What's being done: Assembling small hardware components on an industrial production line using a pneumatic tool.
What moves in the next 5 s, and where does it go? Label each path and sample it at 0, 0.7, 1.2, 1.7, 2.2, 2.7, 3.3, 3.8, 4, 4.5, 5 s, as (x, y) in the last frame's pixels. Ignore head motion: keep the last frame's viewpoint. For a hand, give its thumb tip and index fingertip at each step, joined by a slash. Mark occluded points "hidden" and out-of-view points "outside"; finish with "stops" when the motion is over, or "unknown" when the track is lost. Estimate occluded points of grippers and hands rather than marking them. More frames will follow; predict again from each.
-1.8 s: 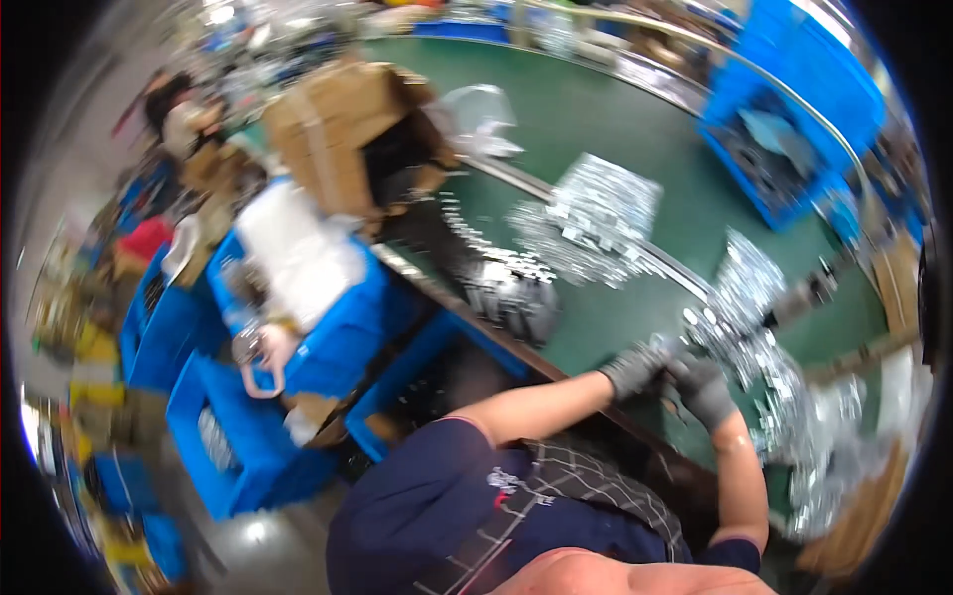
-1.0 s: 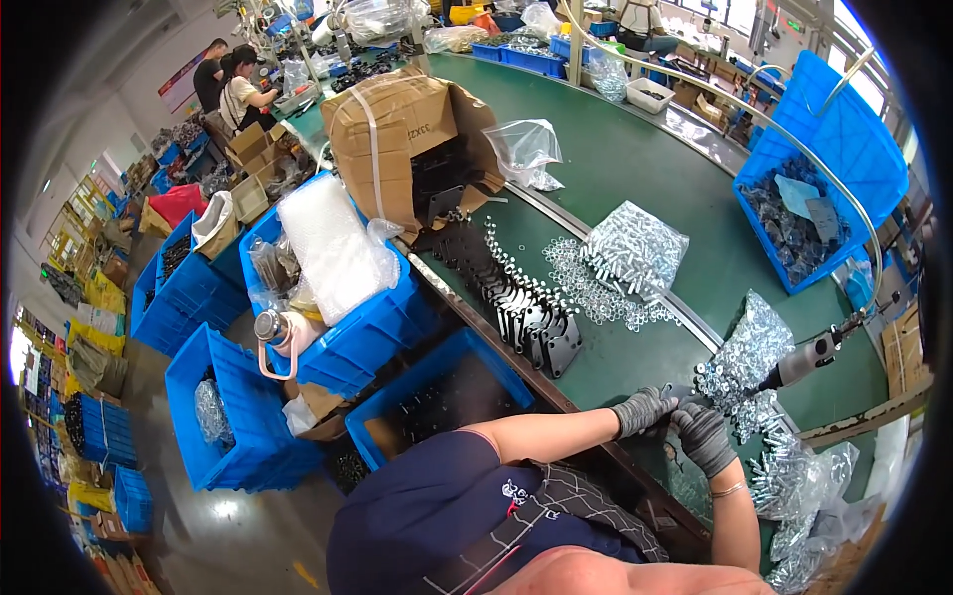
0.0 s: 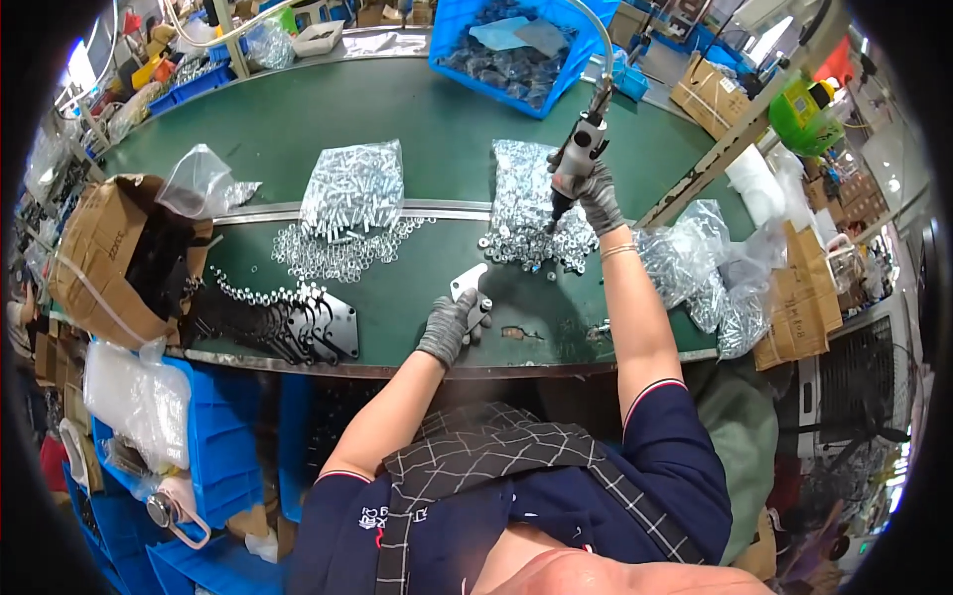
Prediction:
pneumatic screwdriver: (576, 161) (538, 241) (556, 241) (580, 201) (593, 167) stops
black metal bracket plate: (471, 289) (469, 291) (456, 305) hidden hidden hidden hidden hidden hidden hidden hidden
black metal bracket plate: hidden hidden hidden (335, 316) (361, 309) (374, 300) (451, 305) (457, 310) (450, 299) (465, 291) (465, 291)
silver bolt: hidden hidden hidden hidden hidden (576, 265) (468, 331) (472, 338) (463, 314) hidden hidden
left hand: (474, 289)/(482, 305) (473, 292)/(481, 304) (453, 311)/(461, 319) (368, 347)/(332, 317) (369, 351)/(350, 308) (381, 310)/(376, 305) (442, 318)/(462, 323) (448, 323)/(470, 329) (456, 304)/(467, 314) (466, 291)/(474, 308) (469, 292)/(470, 307)
right hand: (555, 179)/(561, 150) (503, 261)/(528, 215) (533, 249)/(554, 206) (590, 196)/(589, 184) (608, 277)/(610, 270) (577, 276)/(572, 266) (481, 333)/(481, 330) (484, 342)/(488, 332) (529, 291)/(538, 283) (495, 301)/(488, 303) (487, 312)/(482, 302)

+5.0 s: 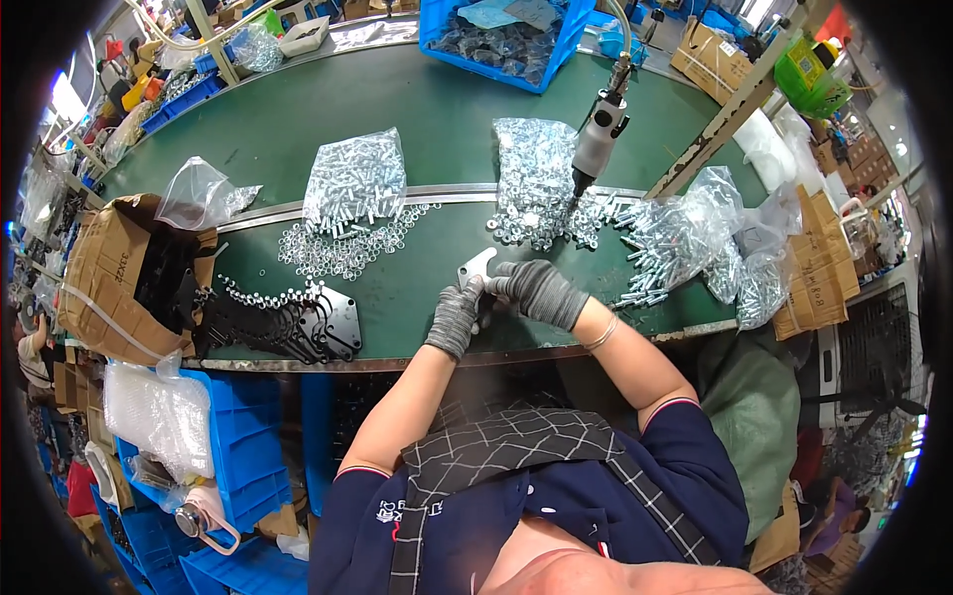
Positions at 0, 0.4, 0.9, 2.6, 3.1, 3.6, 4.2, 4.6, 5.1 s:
pneumatic screwdriver: (599, 138) (599, 138) (599, 138) (596, 137) (571, 197) (533, 228) (590, 196) (590, 170) (593, 141)
black metal bracket plate: (476, 275) (478, 274) (476, 274) (477, 275) (477, 275) (478, 275) (402, 382) hidden hidden
black metal bracket plate: hidden hidden hidden hidden hidden hidden (371, 319) (371, 316) (390, 310)
left hand: (481, 276)/(483, 291) (481, 276)/(484, 294) (480, 278)/(484, 294) (480, 277)/(490, 290) (480, 276)/(487, 286) (478, 276)/(487, 285) (391, 386)/(404, 375) (391, 326)/(355, 318) (398, 349)/(380, 303)
right hand: (500, 295)/(495, 285) (510, 301)/(494, 286) (510, 296)/(490, 285) (568, 191)/(588, 175) (565, 196)/(566, 166) (501, 245)/(521, 198) (590, 194)/(586, 173) (563, 176)/(584, 157) (632, 245)/(633, 237)

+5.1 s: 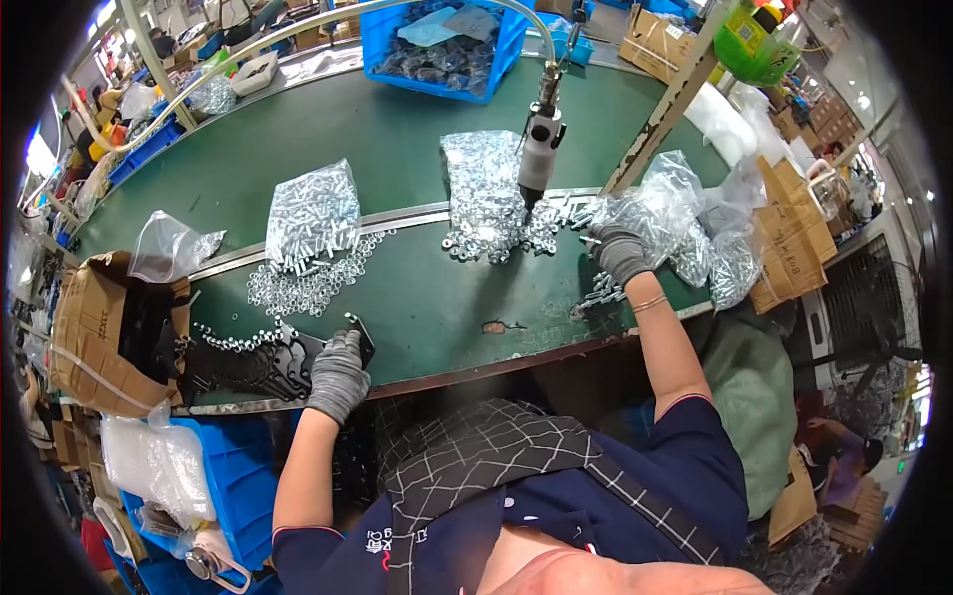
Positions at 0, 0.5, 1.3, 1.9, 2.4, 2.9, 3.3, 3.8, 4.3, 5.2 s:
black metal bracket plate: (357, 341) (357, 339) (398, 324) (426, 321) (436, 309) (433, 294) stops
silver bolt: hidden hidden (447, 335) (446, 345) (445, 336) (450, 309) hidden hidden hidden hidden
left hand: (372, 376)/(349, 334) (371, 362)/(370, 351) (406, 322)/(428, 334) (419, 335)/(442, 334) (428, 329)/(445, 340) (436, 296)/(447, 307) (439, 296)/(445, 306) (440, 291)/(441, 299) (438, 294)/(439, 301) (441, 295)/(448, 303)
right hand: (593, 243)/(594, 235) (596, 219)/(587, 210) (454, 336)/(451, 331) (455, 337)/(456, 334) (468, 327)/(469, 322) (548, 253)/(555, 248) (463, 311)/(461, 304) (466, 312)/(452, 303) (463, 317)/(453, 308) (499, 171)/(512, 138)

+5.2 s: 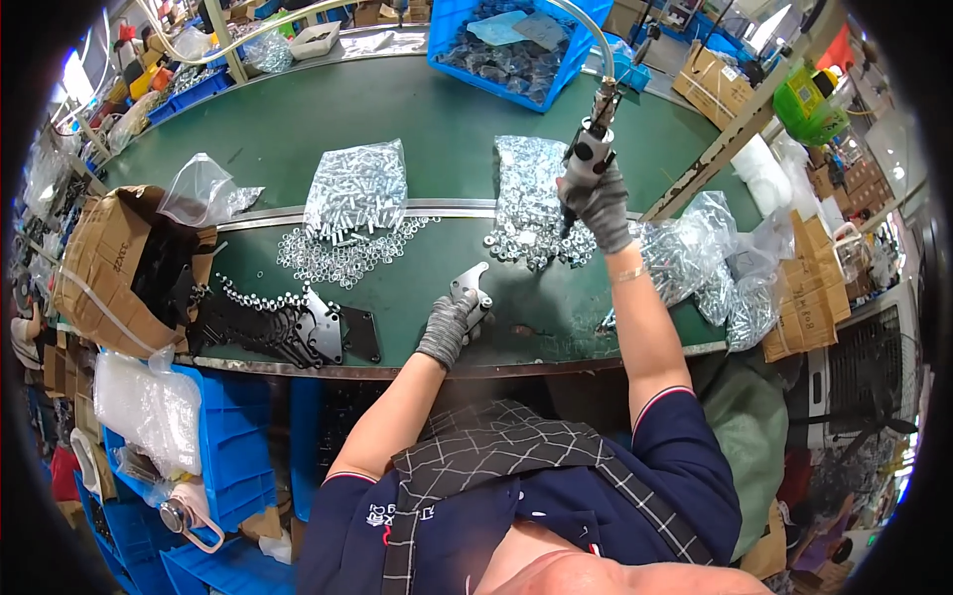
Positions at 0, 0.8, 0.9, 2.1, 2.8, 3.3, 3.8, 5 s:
pneumatic screwdriver: (585, 164) (536, 234) (535, 235) (596, 194) (588, 175) stops
black metal bracket plate: (360, 333) (360, 333) (360, 333) (360, 333) (360, 333) hidden hidden (391, 305)
left hand: (475, 289)/(480, 299) (475, 291)/(480, 300) (475, 291)/(480, 300) (354, 424)/(360, 428) (663, 386)/(660, 356) (679, 424)/(694, 399) (569, 443)/(603, 403) (395, 324)/(393, 316)
right hand: (555, 180)/(572, 150) (497, 258)/(516, 214) (496, 260)/(515, 215) (567, 201)/(597, 179) (589, 361)/(591, 340) (582, 466)/(585, 452) (621, 425)/(627, 411) (632, 387)/(639, 375)

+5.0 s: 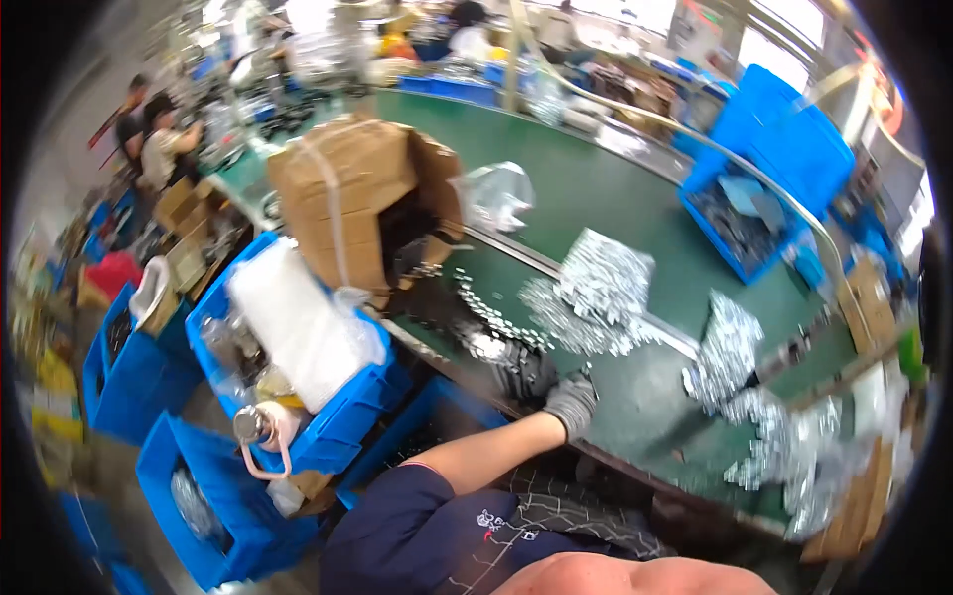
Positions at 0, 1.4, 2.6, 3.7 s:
black metal bracket plate: (581, 384) (625, 386) (647, 401) (653, 398)
silver bolt: hidden (695, 433) (645, 421) (655, 412)
left hand: (578, 400)/(578, 393) (625, 392)/(623, 403) (629, 404)/(644, 417) (655, 402)/(652, 414)
right hand: (701, 537)/(709, 531) (706, 428)/(703, 429) (654, 426)/(655, 424) (681, 427)/(683, 424)

